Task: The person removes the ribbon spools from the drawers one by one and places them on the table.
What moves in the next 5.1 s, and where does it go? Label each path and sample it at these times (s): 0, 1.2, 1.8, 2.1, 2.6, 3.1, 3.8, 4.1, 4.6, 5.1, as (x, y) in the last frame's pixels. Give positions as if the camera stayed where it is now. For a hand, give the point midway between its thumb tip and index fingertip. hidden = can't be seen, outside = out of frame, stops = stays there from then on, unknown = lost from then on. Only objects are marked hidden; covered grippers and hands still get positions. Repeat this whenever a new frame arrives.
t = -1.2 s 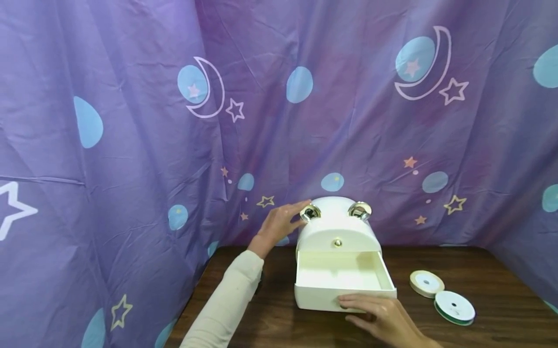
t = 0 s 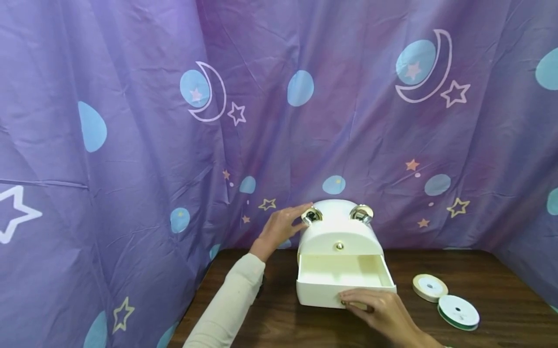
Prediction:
white rectangular drawer with gold knob: (344, 282) (341, 270) (340, 265) stops
right hand: (349, 300) (347, 272) (346, 267) (346, 267) (349, 273) (352, 286) (346, 285) stops

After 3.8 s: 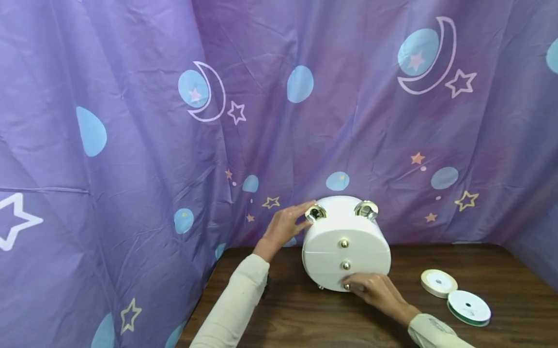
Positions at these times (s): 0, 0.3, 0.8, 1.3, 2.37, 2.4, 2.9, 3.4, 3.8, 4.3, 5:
white half-round drawer with gold knob: (346, 283) (346, 283) (346, 284) (346, 283) (347, 288) (347, 288) (348, 295) (350, 305) stops
right hand: (352, 283) (352, 284) (351, 285) (350, 285) (351, 294) (351, 294) (354, 310) (355, 326) (357, 328) (355, 329) (354, 290)

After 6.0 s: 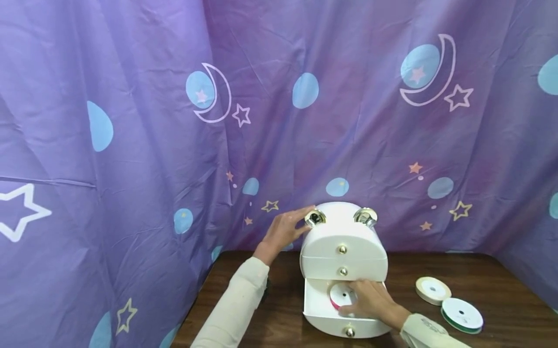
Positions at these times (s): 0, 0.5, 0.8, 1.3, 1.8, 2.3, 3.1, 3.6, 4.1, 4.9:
pink ribbon spool: (344, 297) (346, 300) (356, 294) (387, 285) (415, 291) (423, 307) stops
right hand: (347, 297) (348, 297) (356, 291) (387, 281) (418, 286) (422, 303) (426, 309) (425, 289) (397, 291) (360, 326)

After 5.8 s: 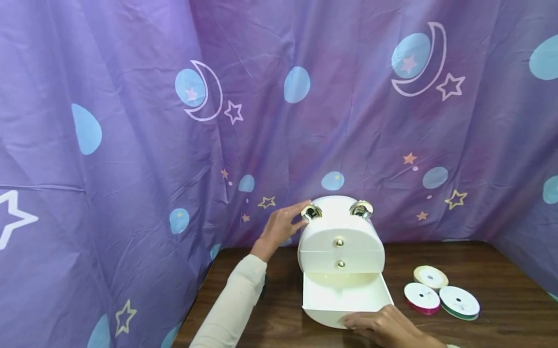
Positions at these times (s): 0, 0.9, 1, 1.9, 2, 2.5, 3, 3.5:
white half-round drawer with gold knob: (347, 302) (344, 289) (344, 287) (343, 281) stops
right hand: (356, 325) (353, 300) (352, 295) (349, 283) (348, 283) (349, 281) (361, 275) (385, 264)

